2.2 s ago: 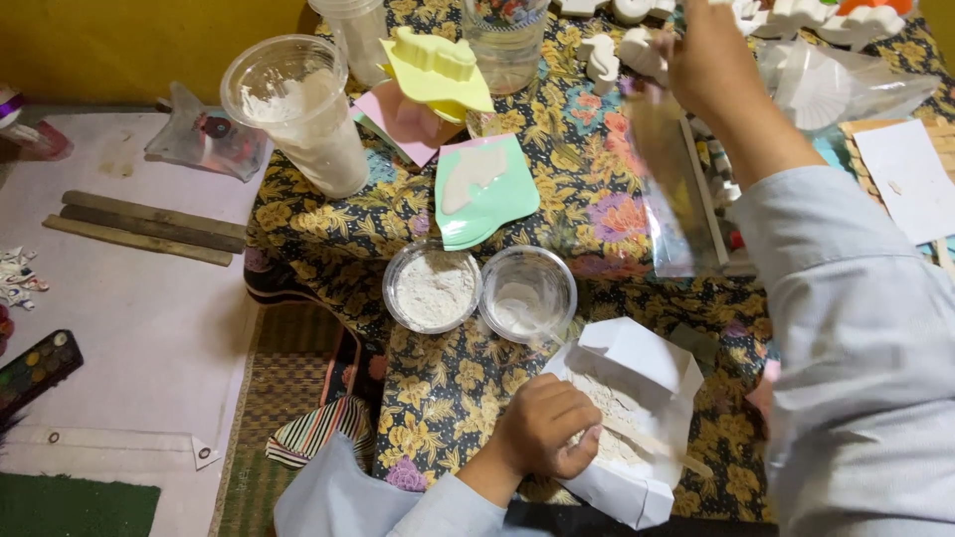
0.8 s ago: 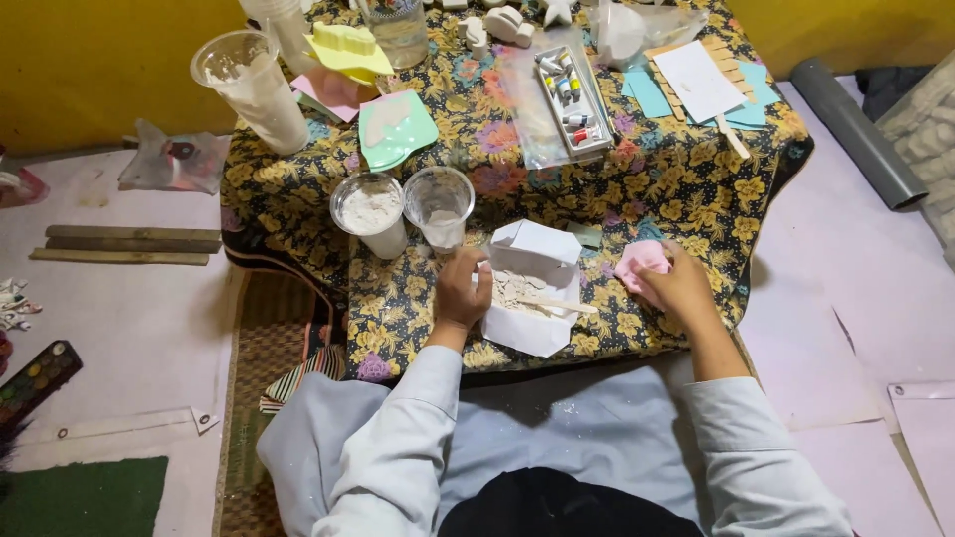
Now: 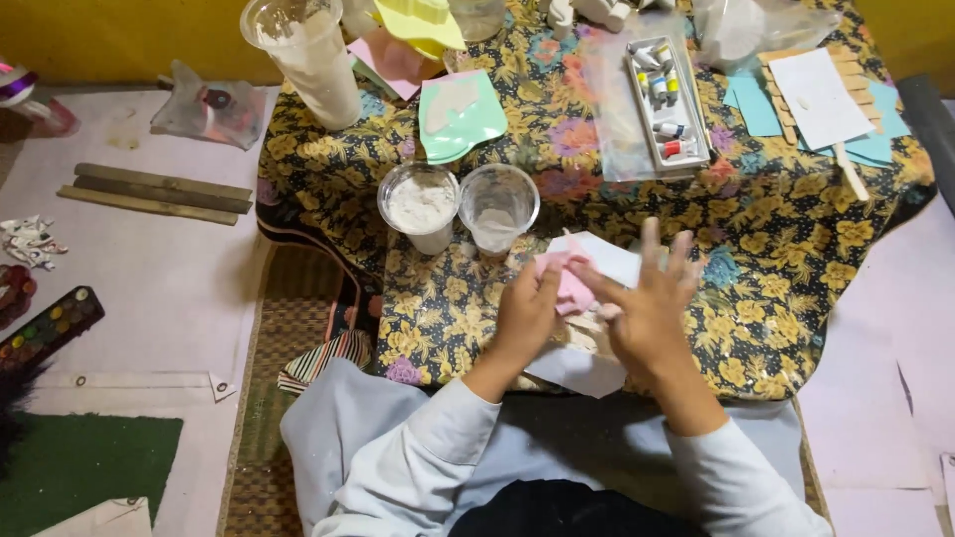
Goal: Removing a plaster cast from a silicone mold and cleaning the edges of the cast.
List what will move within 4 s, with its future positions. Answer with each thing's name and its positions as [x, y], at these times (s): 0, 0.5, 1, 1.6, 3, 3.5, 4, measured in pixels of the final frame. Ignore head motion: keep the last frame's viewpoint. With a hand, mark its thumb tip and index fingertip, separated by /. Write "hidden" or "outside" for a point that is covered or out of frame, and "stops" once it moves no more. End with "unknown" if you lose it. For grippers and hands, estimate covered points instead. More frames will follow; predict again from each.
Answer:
pink silicone mold: [566, 280] [603, 273] [594, 287] [577, 284] [568, 271] [561, 267] [560, 261]
left hand: [564, 261]/[568, 280] [590, 281]/[582, 287] [585, 296]/[575, 291] [573, 284]/[566, 282] [562, 257]/[563, 260] [545, 261]/[552, 246] [535, 262]/[547, 252]
right hand: [595, 317]/[578, 267] [603, 267]/[605, 217] [617, 280]/[614, 285] [595, 295]/[610, 297] [655, 272]/[689, 209] [613, 282]/[598, 255] [575, 293]/[572, 270]

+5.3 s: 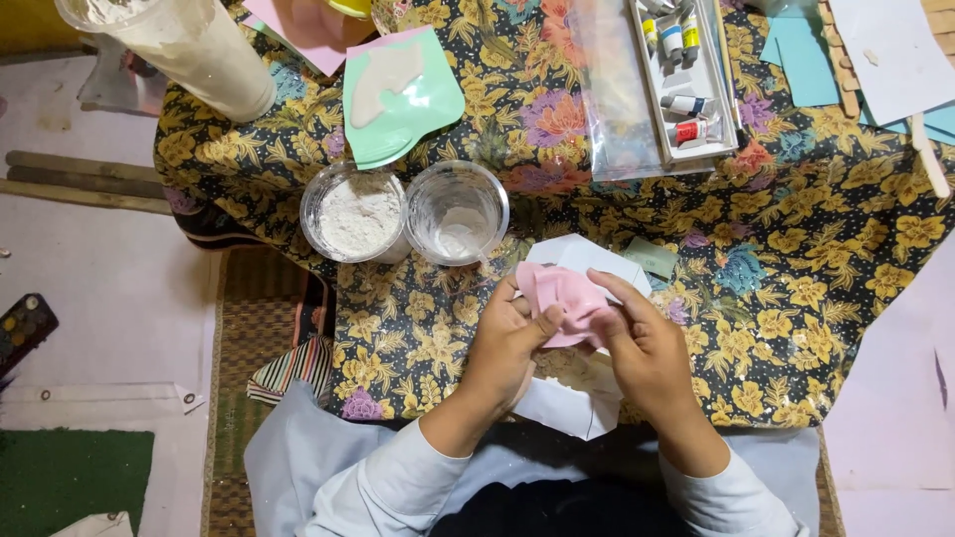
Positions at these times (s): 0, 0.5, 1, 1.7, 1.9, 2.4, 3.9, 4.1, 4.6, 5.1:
pink silicone mold: [566, 304] [571, 321] [577, 326] [606, 325] [642, 290] outside outside outside outside [384, 47]
green silicone mold with plaster cast: [400, 94] [400, 94] [400, 94] [400, 94] [400, 94] [400, 94] [478, 78] [526, 86] [511, 108] [511, 108]
left hand: [563, 306]/[544, 276] [566, 330]/[558, 291] [561, 324]/[549, 330] [576, 328]/[554, 319] [531, 328]/[526, 309] [492, 320]/[487, 317] [486, 309]/[484, 302] stops
right hand: [601, 314]/[594, 273] [615, 297]/[590, 246] [597, 335]/[618, 272] [648, 331]/[652, 311] [687, 298]/[697, 283] outside outside/[563, 15] [600, 13]/[609, 18] outside [424, 33]/[421, 30]

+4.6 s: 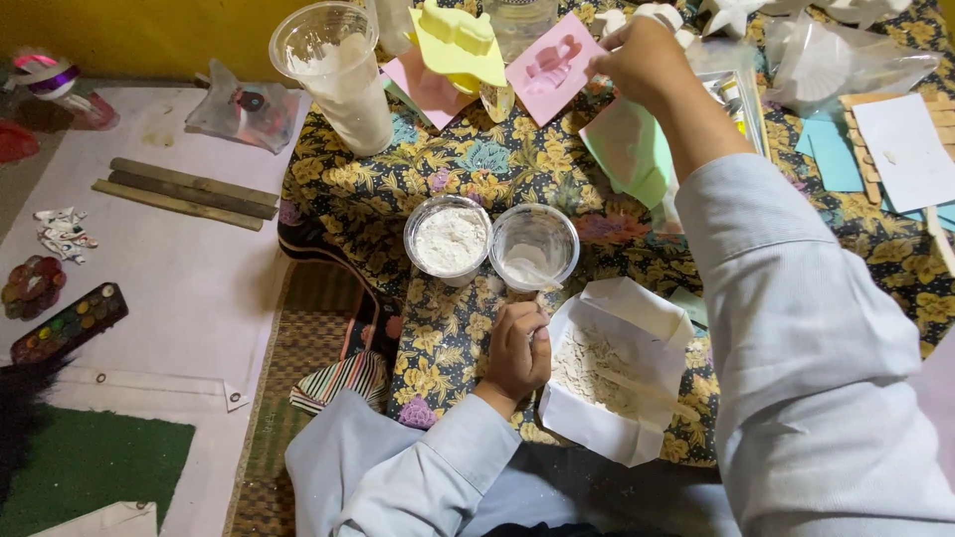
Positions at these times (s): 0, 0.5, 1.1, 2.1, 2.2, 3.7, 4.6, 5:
pink silicone mold: [555, 67] [492, 115] [471, 126] stops
green silicone mold with plaster cast: [627, 146] [627, 146] [630, 147] [679, 374] [685, 399] [637, 343] [623, 351] [623, 353]
left hand: [544, 329]/[545, 319] [544, 331]/[546, 323] [543, 327]/[545, 319] [544, 339]/[553, 333] [544, 341]/[554, 336] [581, 319]/[587, 331] [617, 346]/[590, 331] [616, 349]/[586, 333]
right hand: [593, 67]/[597, 58] [527, 108]/[522, 106] [668, 102]/[646, 93] [720, 287]/[703, 280] [721, 316]/[703, 306] [653, 337]/[651, 348] [631, 347]/[635, 330] [631, 347]/[633, 331]

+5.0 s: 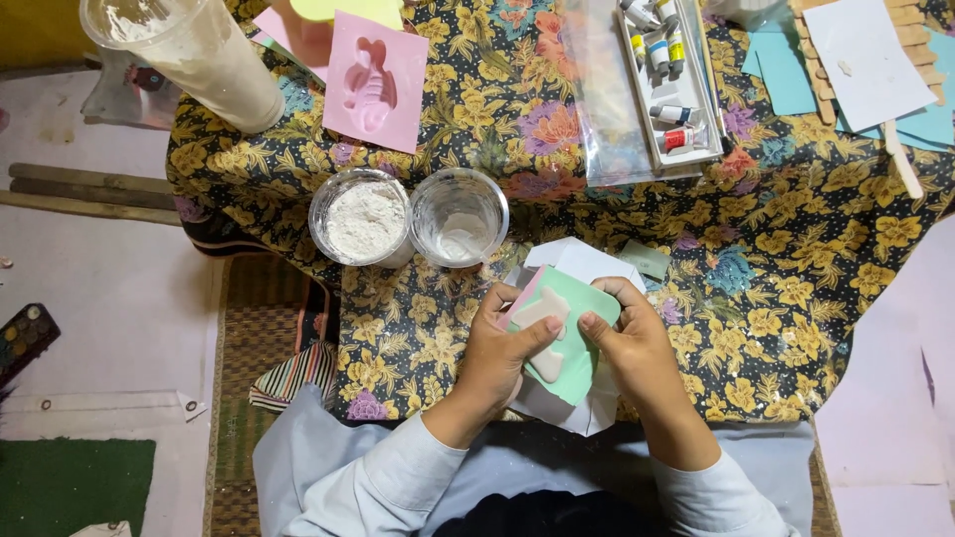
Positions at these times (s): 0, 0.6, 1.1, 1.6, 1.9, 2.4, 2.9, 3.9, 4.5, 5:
green silicone mold with plaster cast: [561, 331] [559, 346] [560, 345] [569, 286] [562, 322] [557, 317] [525, 298] [549, 326] [543, 327] [556, 325]
left hand: [562, 321]/[531, 305] [581, 354]/[559, 303] [573, 339]/[553, 312] [549, 312]/[534, 270] [551, 332]/[540, 291] [546, 322]/[515, 260] [551, 319]/[528, 287] [583, 341]/[551, 293] [579, 331]/[548, 300] [518, 298]/[539, 316]
right hand: [579, 315]/[581, 297] [579, 319]/[576, 320] [593, 307]/[590, 319] [625, 291]/[615, 284] [642, 294]/[623, 284] [617, 303]/[604, 308] [582, 312]/[571, 313] [588, 319]/[583, 323] [592, 317]/[583, 331] [600, 310]/[593, 325]

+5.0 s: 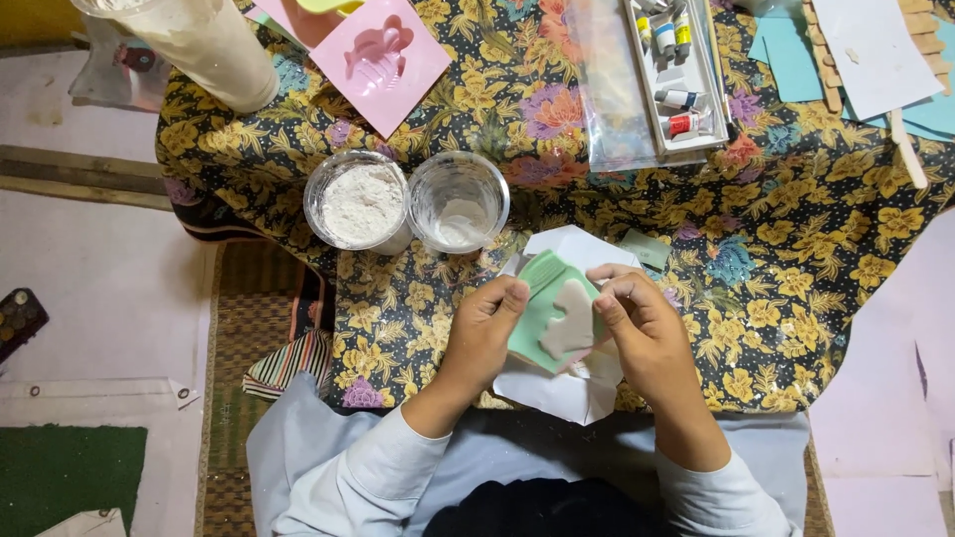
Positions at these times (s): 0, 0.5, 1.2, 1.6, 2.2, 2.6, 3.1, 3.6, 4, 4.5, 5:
green silicone mold with plaster cast: [555, 312] [548, 326] [543, 314] [548, 315] [547, 315] [551, 321] [548, 333] [573, 310] [567, 315] [563, 318] [567, 306]
left hand: [518, 284]/[538, 303] [542, 295]/[537, 304] [533, 281]/[525, 286] [533, 289]/[531, 298] [534, 291]/[529, 304] [543, 302]/[536, 310] [533, 297]/[531, 307] [555, 307]/[545, 304] [555, 315]/[551, 314] [551, 311]/[551, 313] [560, 305]/[558, 303]
right hand: [601, 296]/[593, 312] [586, 307]/[586, 330] [588, 303]/[579, 307] [566, 313]/[558, 284] [569, 311]/[562, 282] [569, 316]/[561, 283] [565, 319]/[556, 291] [597, 295]/[589, 266] [585, 298]/[577, 274] stops

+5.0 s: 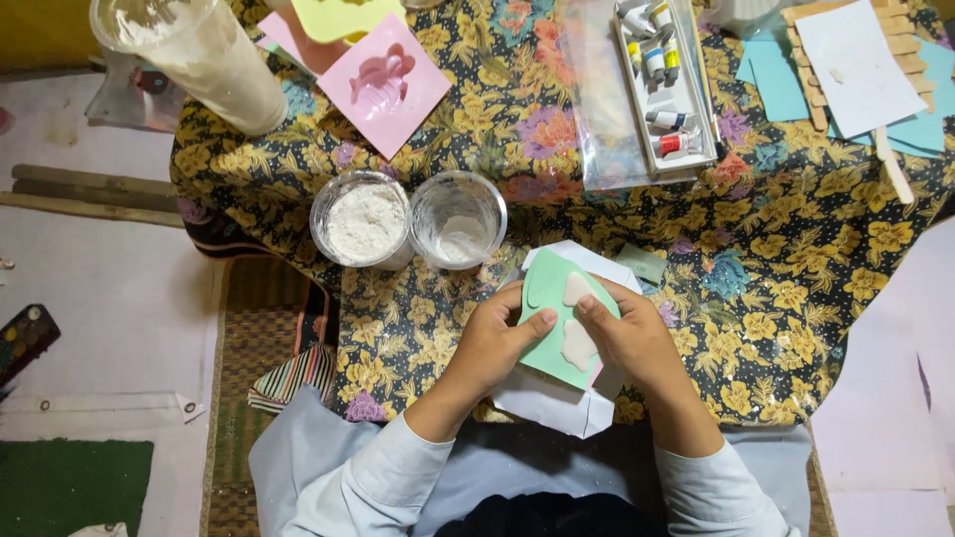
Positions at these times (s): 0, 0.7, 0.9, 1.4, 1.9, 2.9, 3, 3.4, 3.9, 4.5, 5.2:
green silicone mold with plaster cast: [566, 318] [567, 306] [566, 306] [575, 288] [571, 288] [550, 308] [553, 306] [553, 298] [551, 300] [574, 330] [573, 333]
left hand: [557, 316]/[555, 315] [562, 290]/[554, 304] [561, 291]/[554, 301] [553, 286]/[557, 290] [562, 299]/[567, 275] [536, 301]/[529, 295] [538, 299]/[535, 289] [540, 293]/[538, 281] [537, 294]/[537, 282] [566, 333]/[561, 305] [573, 331]/[564, 333]
right hand: [586, 307]/[575, 282] [594, 299]/[582, 273] [595, 299]/[581, 273] [595, 286]/[588, 258] [592, 283]/[584, 256] [687, 264]/[670, 255] [679, 266]/[665, 256] [674, 264]/[660, 255] [674, 265]/[656, 257] [726, 287]/[696, 262] [624, 309]/[598, 320]

